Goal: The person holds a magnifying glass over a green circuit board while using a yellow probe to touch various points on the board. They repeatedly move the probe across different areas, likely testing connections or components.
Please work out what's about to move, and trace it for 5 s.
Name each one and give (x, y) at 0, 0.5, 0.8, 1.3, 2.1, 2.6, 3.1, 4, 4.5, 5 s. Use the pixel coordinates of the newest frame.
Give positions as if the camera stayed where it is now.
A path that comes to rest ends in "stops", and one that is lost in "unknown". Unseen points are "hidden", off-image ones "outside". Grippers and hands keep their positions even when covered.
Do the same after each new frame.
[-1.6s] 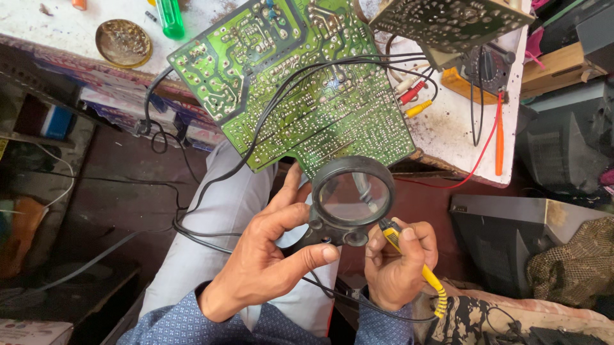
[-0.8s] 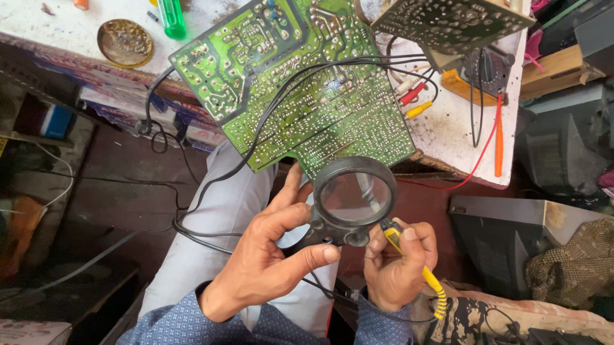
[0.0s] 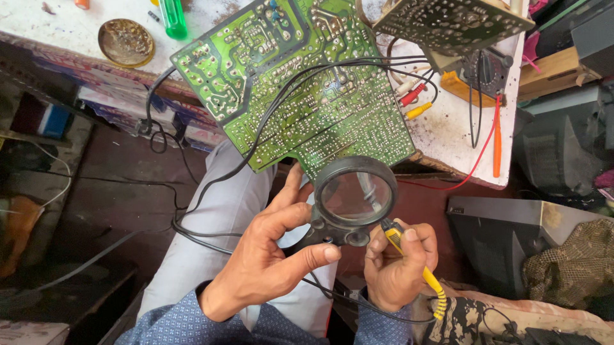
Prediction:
black magnifying glass: (348, 202) (349, 203) (349, 203) (350, 201) (350, 202) (351, 203) (349, 203) (337, 208) stops

